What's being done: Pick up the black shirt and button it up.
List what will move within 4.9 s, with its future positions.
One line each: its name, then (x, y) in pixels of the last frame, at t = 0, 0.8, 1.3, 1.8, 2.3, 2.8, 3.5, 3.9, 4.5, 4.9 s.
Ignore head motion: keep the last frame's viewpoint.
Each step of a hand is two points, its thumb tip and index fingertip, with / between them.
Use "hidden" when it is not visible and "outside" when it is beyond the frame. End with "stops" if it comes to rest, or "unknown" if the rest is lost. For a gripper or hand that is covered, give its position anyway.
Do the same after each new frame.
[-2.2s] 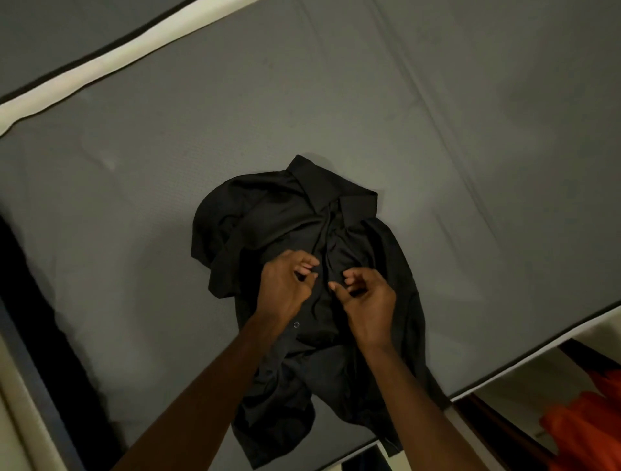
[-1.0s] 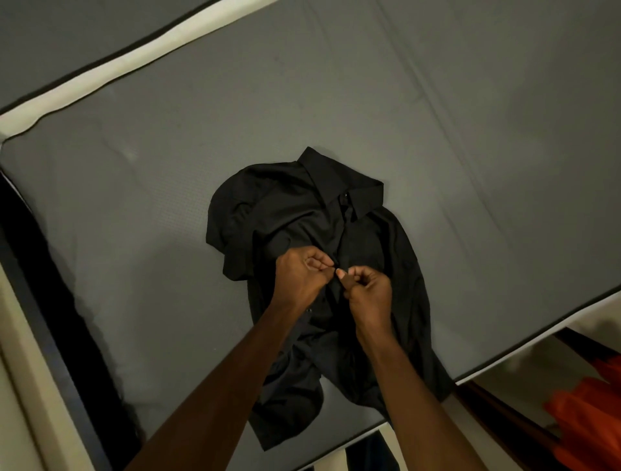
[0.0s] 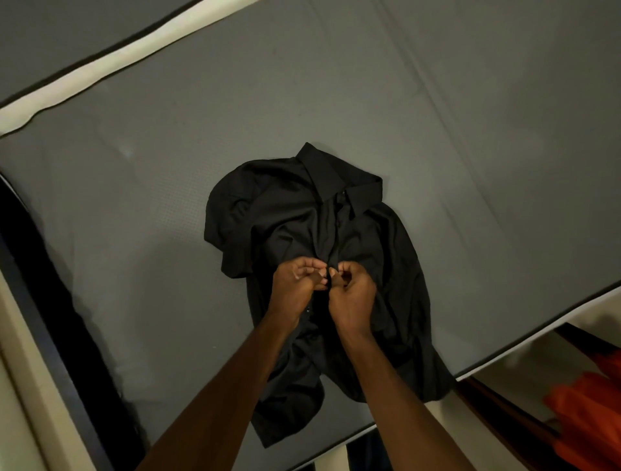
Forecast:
left hand: (320, 275)/(324, 270) (325, 274)/(327, 270) (326, 271)/(329, 267) (321, 268)/(319, 264) (315, 268)/(320, 257) (319, 266)/(314, 250) (325, 264)/(311, 256) (319, 263)/(306, 252) (314, 269)/(303, 257) (318, 266)/(307, 258)
right hand: (336, 271)/(334, 270) (332, 275)/(334, 276) (335, 284)/(333, 271) (323, 277)/(330, 272) (325, 273)/(328, 269) (331, 267)/(333, 264) (332, 272)/(332, 262) (327, 265)/(330, 260) (325, 271)/(324, 264) (327, 266)/(327, 262)

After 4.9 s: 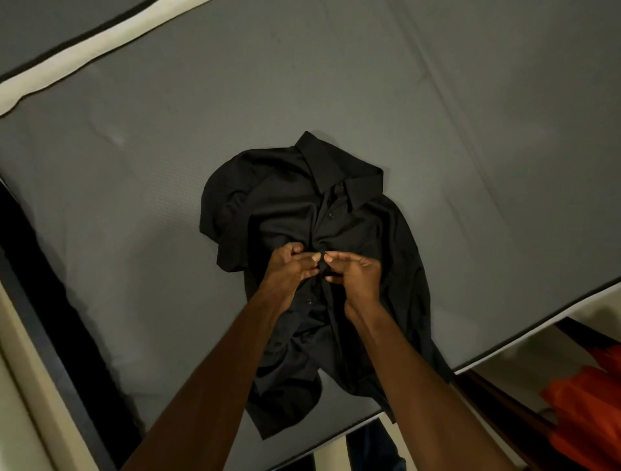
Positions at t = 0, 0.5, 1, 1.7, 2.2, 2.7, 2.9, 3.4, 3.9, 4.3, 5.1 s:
left hand: (317, 259)/(306, 251) (331, 225)/(322, 218) (308, 261)/(308, 257) (303, 269)/(301, 270) (319, 276)/(319, 273) (329, 287)/(326, 285) (332, 294)/(331, 293) (328, 295)/(330, 293) (325, 297)/(325, 295) (319, 293)/(320, 290) (328, 290)/(321, 285)
right hand: (327, 259)/(327, 256) (343, 234)/(338, 231) (345, 267)/(349, 262) (328, 264)/(338, 268) (336, 279)/(337, 282) (342, 289)/(349, 285) (342, 294)/(350, 291) (334, 304)/(338, 298) (332, 298)/(338, 294) stops

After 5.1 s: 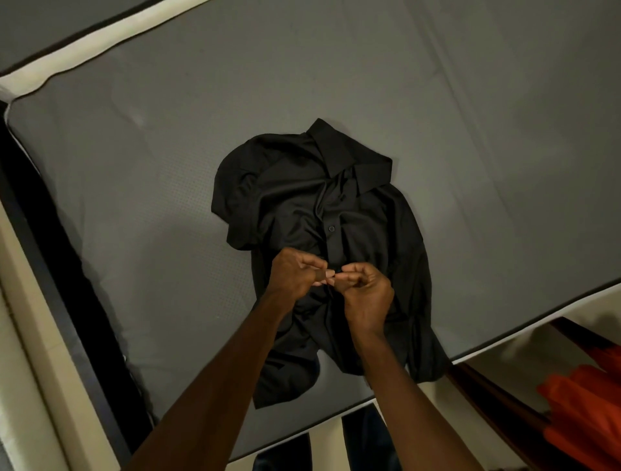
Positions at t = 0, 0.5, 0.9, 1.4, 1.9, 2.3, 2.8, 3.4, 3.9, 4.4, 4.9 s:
black button-up shirt: (325, 255) (326, 252) (324, 250) (326, 247) (327, 234) (327, 235) (327, 237) (329, 238) stops
left hand: (332, 273)/(326, 268) (329, 270)/(327, 265) (326, 267)/(324, 260) (335, 262)/(329, 248) (330, 210)/(331, 188) (319, 234)/(321, 229) (320, 239)/(316, 240) (324, 250)/(322, 243) (334, 258)/(332, 256) (341, 263)/(338, 260) (327, 270)/(327, 266)
right hand: (335, 281)/(343, 272) (336, 274)/(342, 268) (329, 274)/(339, 265) (339, 262)/(339, 255) (358, 215)/(357, 199) (347, 251)/(359, 252) (353, 247)/(359, 245) (347, 264)/(363, 278) (351, 263)/(360, 268) (355, 263)/(366, 271) (343, 276)/(338, 272)

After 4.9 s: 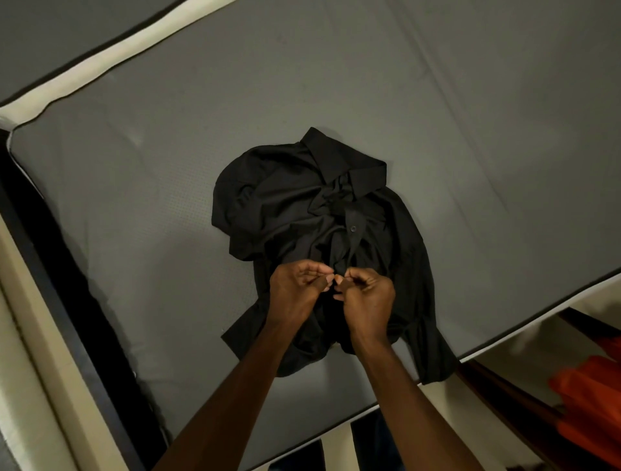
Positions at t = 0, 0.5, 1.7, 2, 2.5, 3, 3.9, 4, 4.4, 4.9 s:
left hand: (329, 277)/(328, 272) (323, 274)/(325, 269) (331, 268)/(329, 261) (337, 266)/(335, 262) (330, 270)/(328, 262) (334, 261)/(330, 247) (318, 244)/(302, 230) (307, 263)/(291, 244) (294, 278)/(281, 273) (301, 353)/(299, 330)
right hand: (345, 281)/(339, 278) (338, 285)/(332, 277) (335, 274)/(339, 271) (342, 276)/(347, 270) (338, 275)/(341, 271) (344, 268)/(343, 266) (365, 252)/(385, 232) (372, 268)/(392, 247) (383, 285)/(392, 286) (400, 365)/(413, 361)

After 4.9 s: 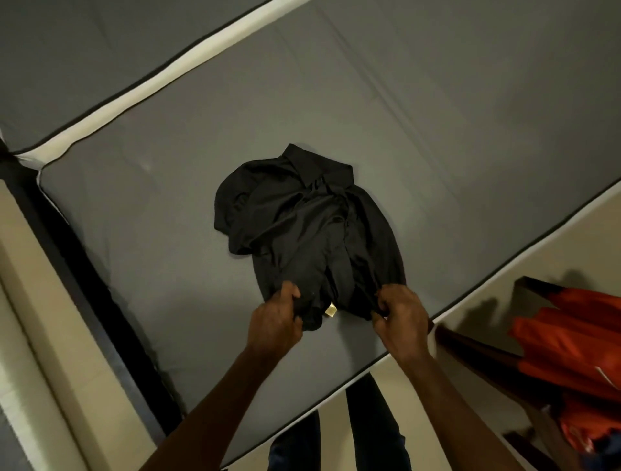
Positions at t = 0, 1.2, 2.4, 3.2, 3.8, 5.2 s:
left hand: (298, 320)/(294, 301) (337, 275)/(332, 269) (328, 285)/(330, 285) (330, 292)/(328, 292) stops
right hand: (377, 320)/(384, 311) (348, 278)/(357, 271) (356, 297)/(360, 298) (341, 300)/(344, 304) (342, 299)/(338, 300) (335, 298)/(339, 295)

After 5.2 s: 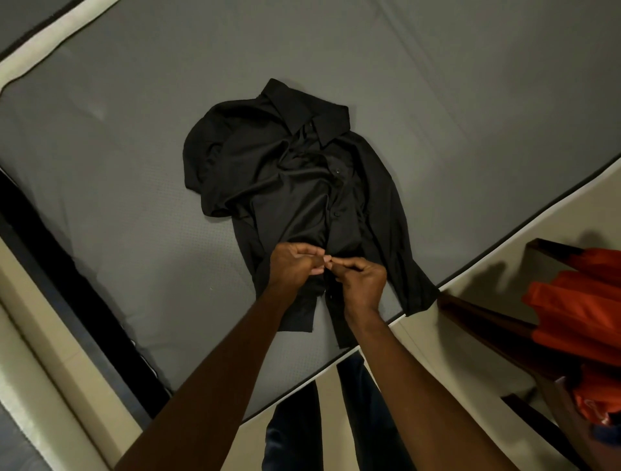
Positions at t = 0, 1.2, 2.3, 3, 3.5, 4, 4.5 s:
left hand: (326, 257)/(322, 255) (325, 254)/(319, 238) (318, 273)/(317, 275) (323, 282)/(322, 281) (327, 286)/(328, 284) (317, 285)/(319, 280) (325, 281)/(321, 276)
right hand: (327, 265)/(333, 262) (336, 254)/(331, 253) (336, 278)/(337, 273) (334, 295)/(337, 293) (335, 296)/(339, 292) (329, 289)/(332, 283) (326, 286)/(334, 282)

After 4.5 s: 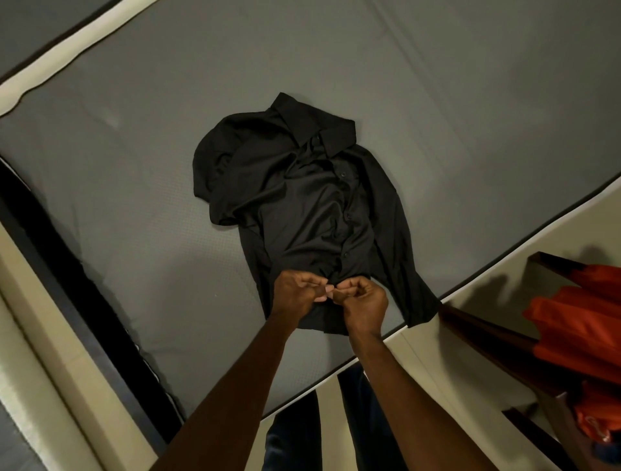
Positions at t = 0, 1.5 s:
left hand: (329, 290)/(325, 285) (291, 145)/(282, 140)
right hand: (329, 295)/(338, 292) (376, 174)/(373, 171)

